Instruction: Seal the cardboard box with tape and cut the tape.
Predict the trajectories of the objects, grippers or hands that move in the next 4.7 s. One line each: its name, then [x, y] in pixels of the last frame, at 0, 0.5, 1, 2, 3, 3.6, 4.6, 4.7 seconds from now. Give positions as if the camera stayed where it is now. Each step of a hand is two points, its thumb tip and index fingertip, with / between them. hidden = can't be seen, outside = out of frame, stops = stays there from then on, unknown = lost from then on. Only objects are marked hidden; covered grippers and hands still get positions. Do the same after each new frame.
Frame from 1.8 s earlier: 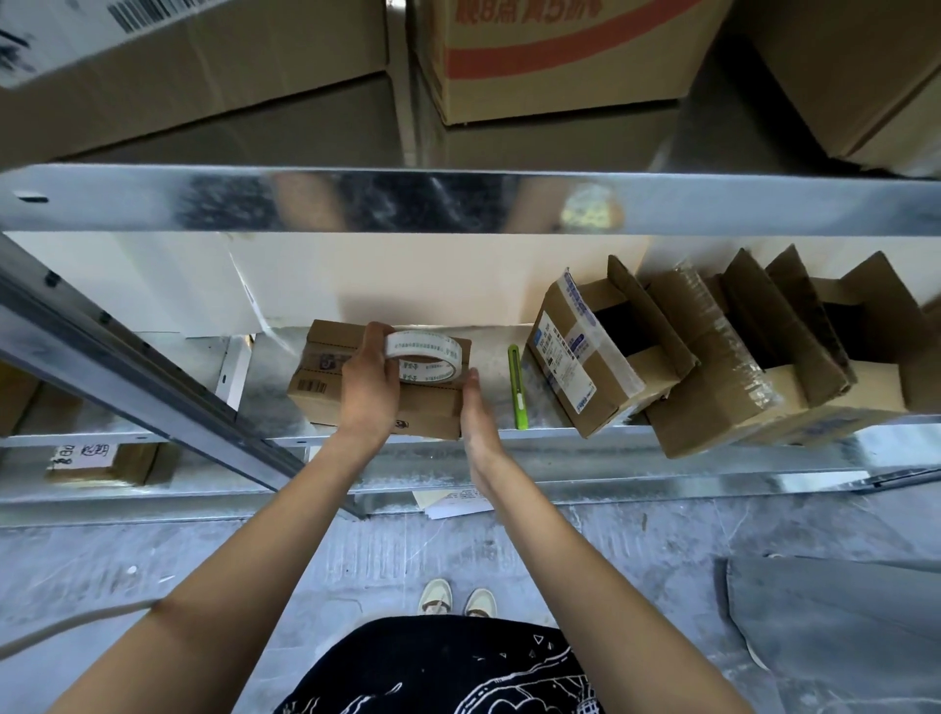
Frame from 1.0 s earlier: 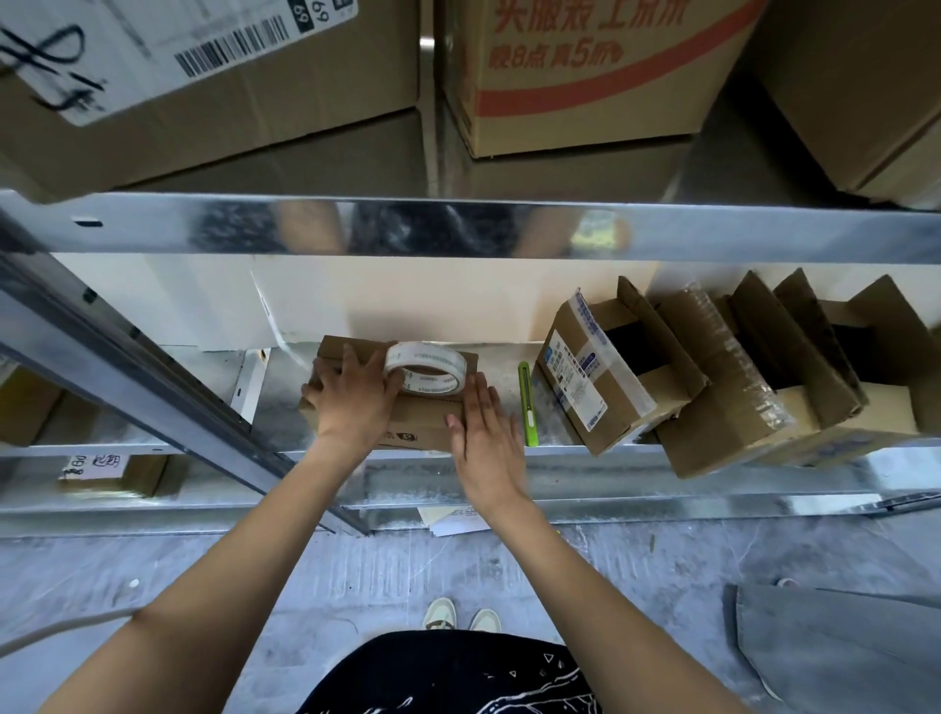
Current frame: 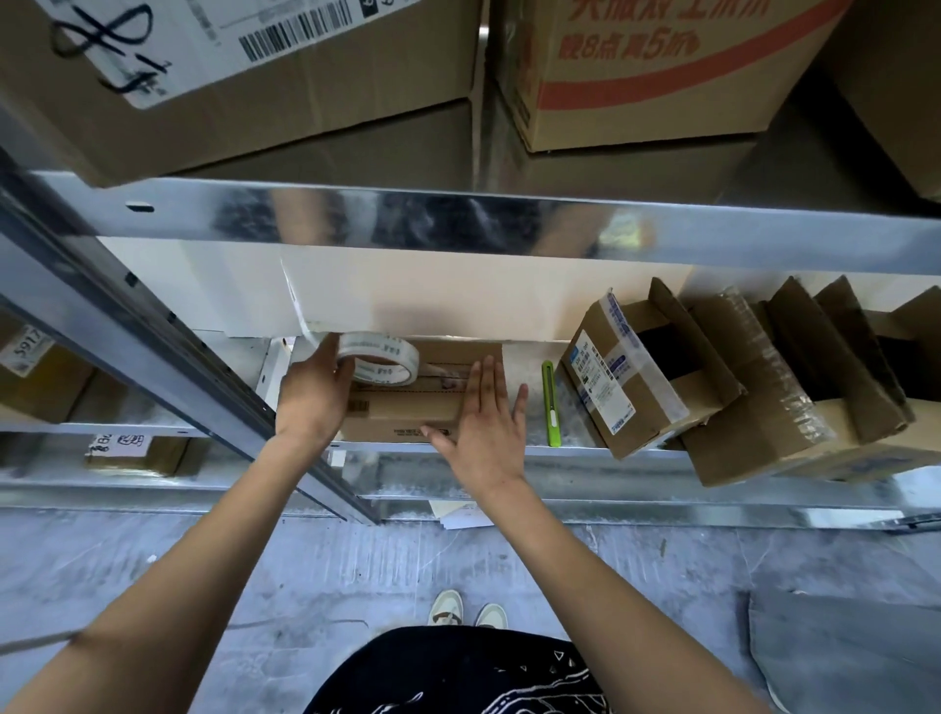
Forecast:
small brown cardboard box: [419, 390] [415, 390] [415, 389] [462, 390] [462, 390] [464, 389] [436, 374] [438, 376]
roll of clear tape: [376, 359] [384, 360] [360, 363] [362, 361] [345, 369] [349, 378] [353, 307] [369, 304]
left hand: [346, 353]/[340, 338] [358, 355]/[343, 349] [333, 365]/[328, 364] [321, 360]/[331, 351] [296, 368]/[315, 358] [303, 377]/[321, 362] [371, 312]/[376, 341] [380, 305]/[379, 350]
right hand: [419, 420]/[482, 359] [392, 424]/[457, 350] [396, 433]/[433, 349] [434, 441]/[459, 353] [437, 441]/[444, 357] [369, 435]/[411, 349] [373, 383]/[413, 289] [388, 380]/[431, 291]

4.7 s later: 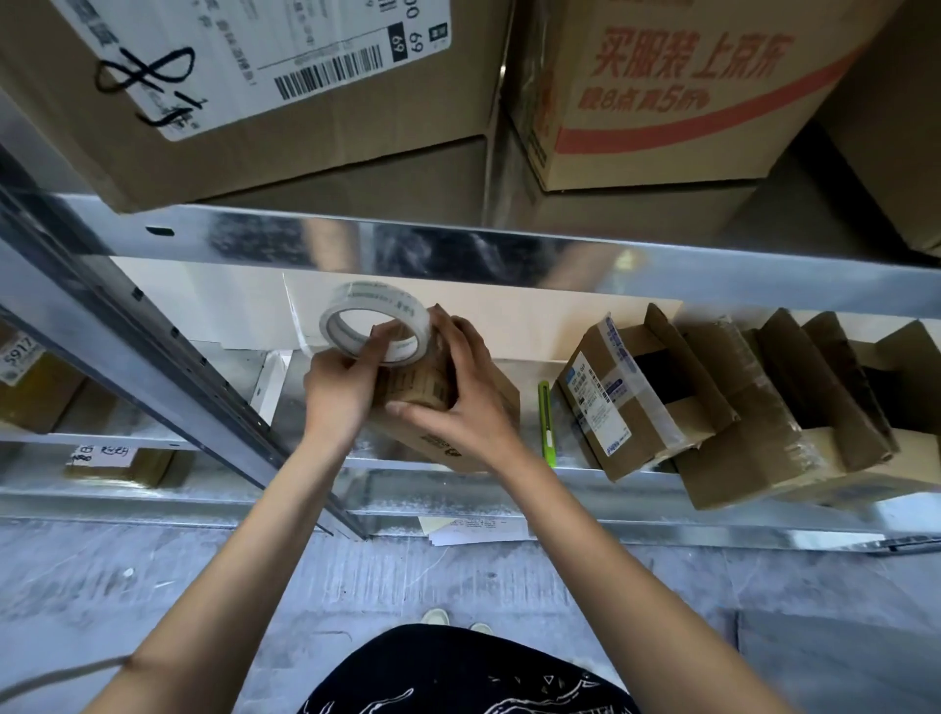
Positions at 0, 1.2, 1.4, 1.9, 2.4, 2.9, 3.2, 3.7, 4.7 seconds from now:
small brown cardboard box: [441, 397] [453, 425] [454, 427] [453, 420] [458, 419] [457, 415] [429, 430] [450, 443] [440, 445]
roll of clear tape: [375, 324] [451, 356] [444, 359] [408, 356] [355, 365] [379, 382] [430, 384] [512, 411] [459, 410]
left hand: [386, 325]/[383, 369] [416, 350]/[402, 352] [403, 357]/[404, 337] [407, 370]/[405, 360] [341, 377]/[352, 380] [402, 392]/[413, 405] [444, 390]/[392, 379] [492, 415]/[456, 381] [430, 412]/[407, 389]
right hand: [393, 402]/[437, 313] [405, 446]/[489, 360] [403, 448]/[493, 359] [400, 439]/[472, 359] [410, 431]/[475, 353] [423, 419]/[493, 356] [461, 437]/[497, 391] [520, 453]/[527, 430] [472, 452]/[494, 410]

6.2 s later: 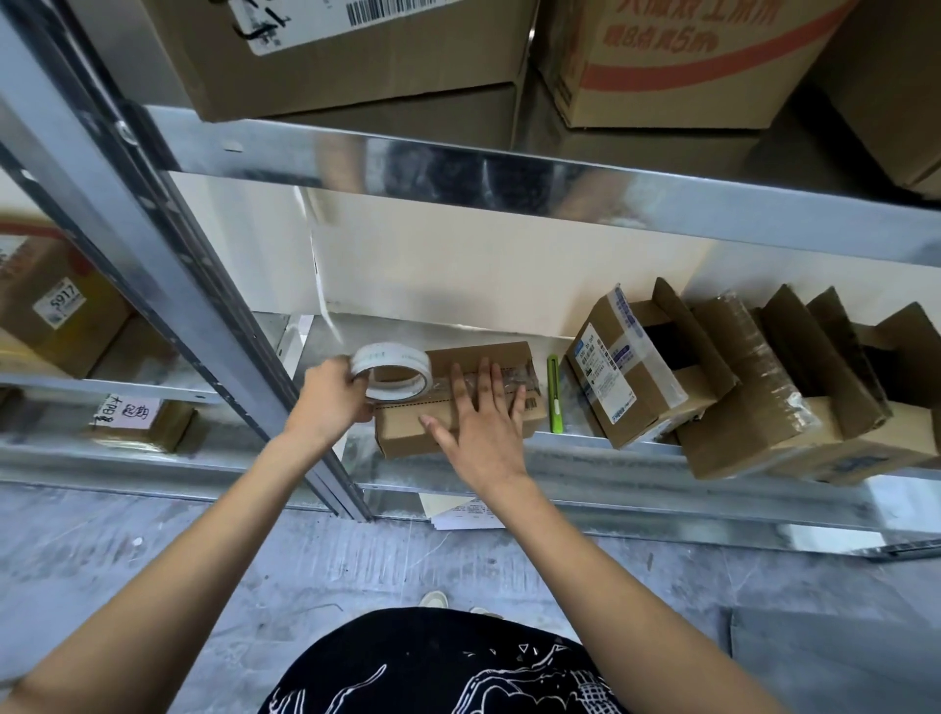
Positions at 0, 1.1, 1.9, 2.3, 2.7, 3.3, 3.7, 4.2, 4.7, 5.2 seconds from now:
small brown cardboard box: [459, 397] [455, 397] [466, 393] [479, 398] [484, 391] [452, 369] [460, 364] [462, 359] stops
roll of clear tape: [391, 372] [334, 401] [341, 387] [357, 387] [359, 376] [446, 282] [454, 283] [405, 290] [383, 310] [380, 355]
left hand: [355, 377]/[361, 385] [290, 415]/[297, 412] [363, 390]/[388, 409] [385, 362]/[406, 387] [394, 379]/[406, 394] [409, 276]/[408, 292] [425, 284]/[412, 291] [359, 298]/[379, 278] [329, 317]/[356, 304] [349, 372]/[369, 356]
right hand: [425, 412]/[458, 363] [383, 429]/[448, 360] [383, 441]/[397, 356] [387, 449]/[402, 357] [390, 430]/[407, 340] [444, 355]/[491, 302] [432, 362]/[487, 298] [417, 357]/[497, 291] [439, 347]/[482, 289] [442, 350]/[462, 296]

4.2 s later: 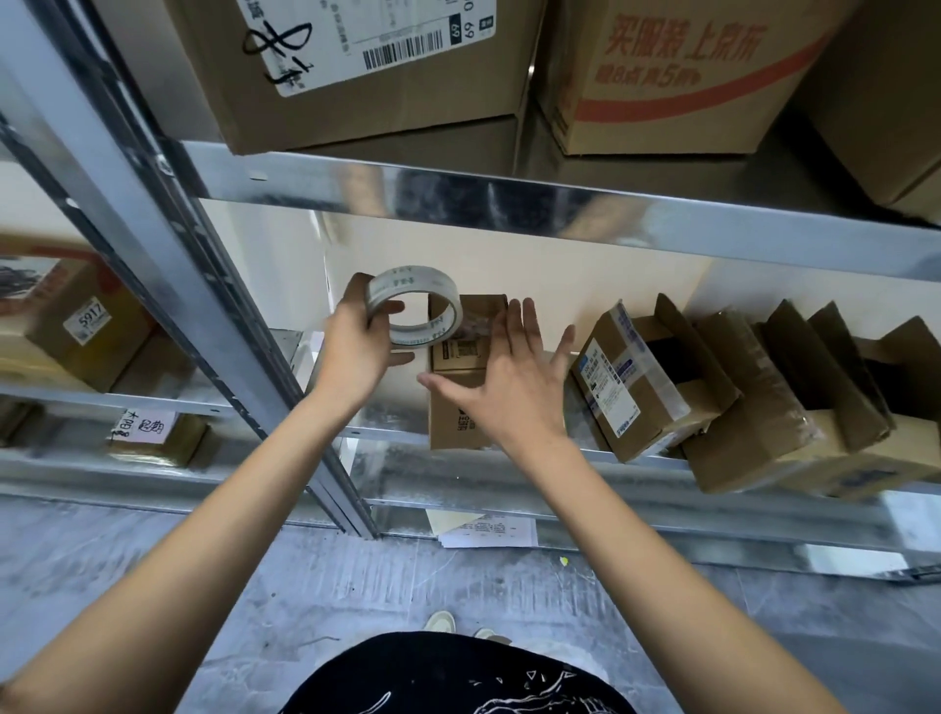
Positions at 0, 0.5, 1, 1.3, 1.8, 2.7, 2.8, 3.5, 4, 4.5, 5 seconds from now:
small brown cardboard box: [468, 371] [472, 369] [468, 368] [478, 360] stops
roll of clear tape: [413, 306] [392, 325] [389, 369] [438, 399] [480, 408] [477, 423] [476, 422] [471, 422] [468, 422] [428, 430] [362, 371]
green utility knife: [555, 407] [555, 407] [555, 407] [555, 407] [555, 407] [567, 389] [583, 387] [525, 401] [507, 375] [583, 412] [545, 382]
left hand: [370, 313]/[389, 294] [341, 331]/[367, 319] [359, 385]/[378, 369] [440, 365]/[424, 339] [488, 379]/[483, 331] [490, 394]/[485, 331] [490, 394]/[485, 331] [486, 395]/[482, 332] [486, 394]/[482, 322] [450, 416]/[432, 320] [373, 392]/[377, 389]
right hand: [424, 370]/[501, 306] [446, 360]/[486, 305] [448, 363]/[468, 312] [479, 367]/[467, 320] [498, 360]/[499, 308] [567, 408]/[559, 406] [584, 406]/[572, 409] [537, 428]/[559, 444] [525, 393]/[533, 385] [590, 427]/[594, 434] [566, 397]/[565, 393]

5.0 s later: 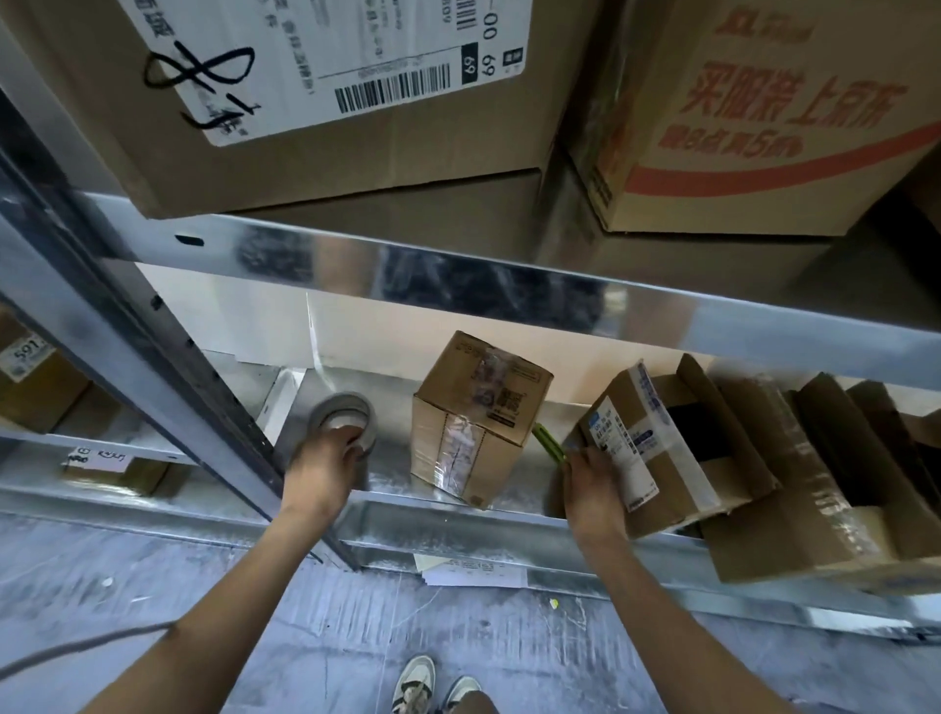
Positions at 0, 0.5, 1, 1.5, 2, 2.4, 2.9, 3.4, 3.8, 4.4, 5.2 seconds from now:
small brown cardboard box: [476, 418] [472, 415] [468, 467] [455, 466] [468, 460] [471, 460] [465, 471] [478, 472] [474, 450] [466, 450] [474, 448]
green utility knife: [548, 443] [569, 471] stops
left hand: [353, 448]/[359, 443] [381, 440]/[384, 418] [427, 438]/[431, 438] [426, 433]/[431, 437] [427, 435]/[432, 437] [425, 435]/[433, 440] [411, 425]/[418, 441] [380, 407]/[419, 423] [369, 399]/[414, 417] [397, 399]/[404, 407] [404, 406]/[428, 431]
right hand: [572, 461]/[570, 454] [479, 453]/[527, 359] [524, 441]/[558, 405] [485, 451]/[519, 397] [378, 527]/[433, 449] [373, 573]/[380, 494] [514, 464]/[541, 424] [532, 392]/[592, 412] [512, 425]/[552, 394] [508, 449]/[548, 411] [370, 487]/[407, 422]

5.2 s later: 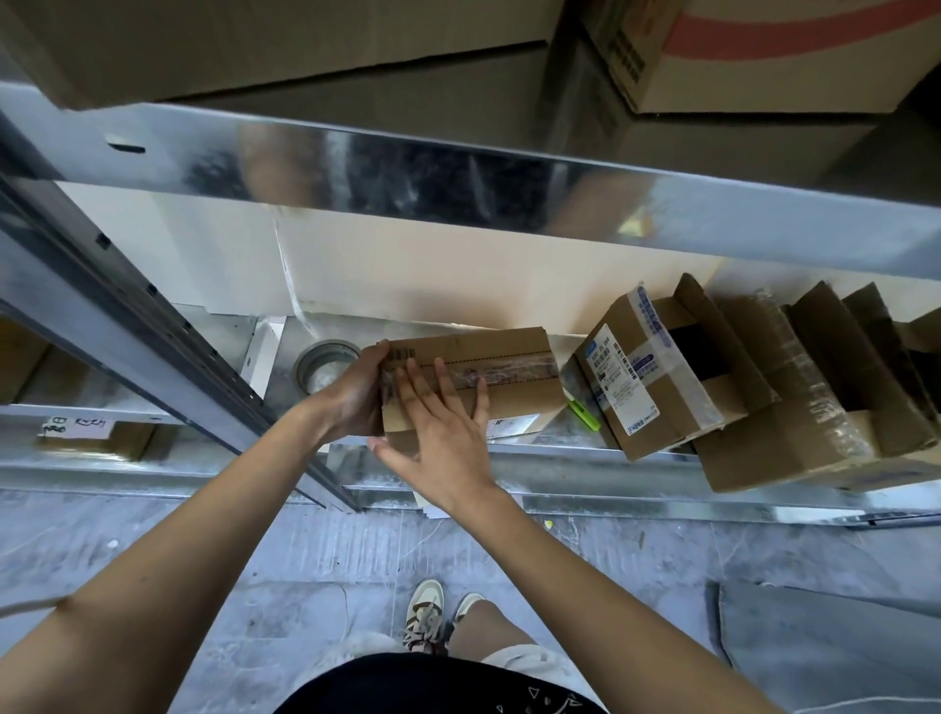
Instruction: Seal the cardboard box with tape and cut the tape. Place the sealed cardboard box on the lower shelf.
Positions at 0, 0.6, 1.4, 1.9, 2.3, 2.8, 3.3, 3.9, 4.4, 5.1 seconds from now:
small brown cardboard box: [473, 386] [468, 386] [468, 394] [442, 531] [429, 622] [428, 451] [428, 444] [438, 458] stops
open cardboard box with white label and tape strip: [669, 368] [669, 368] [669, 368] [669, 368] [669, 368] [669, 368] [669, 368] [669, 368] [667, 380] [636, 390]
left hand: [396, 349]/[423, 372] [373, 336]/[418, 363] [390, 369]/[420, 376] [328, 527]/[359, 508] [331, 590]/[362, 578] [371, 434]/[380, 436] [374, 432]/[379, 426] [439, 515]/[440, 526] [602, 303]/[585, 295] [557, 336]/[576, 333]
right hand: [370, 432]/[402, 364] [561, 355]/[570, 339] [558, 361]/[539, 359] [548, 518]/[536, 486] [505, 600]/[501, 576] [478, 444]/[474, 442] [477, 440]/[476, 438] [548, 483]/[551, 481] [713, 430]/[752, 423] [709, 428]/[755, 404]

